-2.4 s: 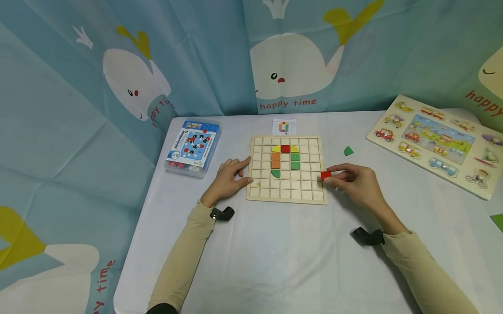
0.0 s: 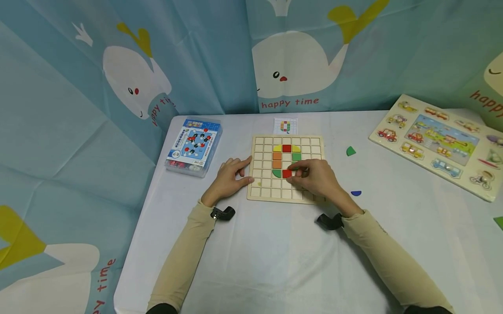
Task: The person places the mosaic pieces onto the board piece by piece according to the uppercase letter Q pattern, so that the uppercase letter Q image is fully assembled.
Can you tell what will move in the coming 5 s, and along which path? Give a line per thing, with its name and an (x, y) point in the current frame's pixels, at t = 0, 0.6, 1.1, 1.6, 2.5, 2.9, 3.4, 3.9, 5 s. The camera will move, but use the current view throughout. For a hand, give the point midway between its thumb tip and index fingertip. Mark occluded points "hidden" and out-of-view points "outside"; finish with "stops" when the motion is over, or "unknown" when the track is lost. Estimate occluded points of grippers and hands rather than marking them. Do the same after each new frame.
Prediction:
green quarter-circle mosaic tile: (351, 152) (351, 152) (351, 152) (349, 152) (347, 153) (349, 152) (348, 153) (328, 161) (299, 176)
right hand: (300, 176) (299, 176) (299, 176) (328, 154) (357, 155) (360, 153) (356, 154) (338, 160) (311, 177)

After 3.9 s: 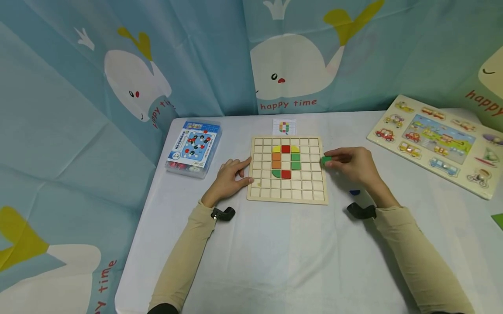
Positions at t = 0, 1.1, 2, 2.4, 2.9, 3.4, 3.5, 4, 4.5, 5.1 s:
green quarter-circle mosaic tile: (326, 160) (298, 176) stops
blue semicircle mosaic tile: (354, 192) (354, 192) (354, 192) (354, 192) (354, 192) (354, 192) (354, 192) (354, 192) (356, 191) (347, 183)
right hand: (336, 160) (310, 177) (305, 174) (307, 174) (309, 174) (344, 178) (353, 182) (368, 194) (365, 194) (357, 186)

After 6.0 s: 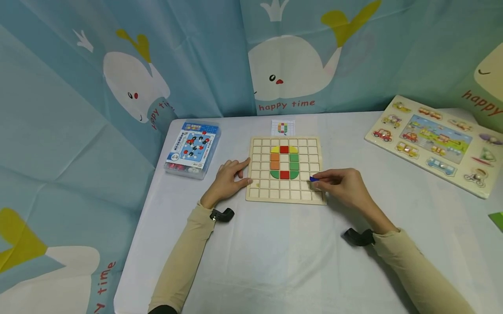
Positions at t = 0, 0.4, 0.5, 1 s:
blue semicircle mosaic tile: (314, 179) (298, 181) (296, 182) hidden
right hand: (324, 182) (308, 185) (306, 185) unknown

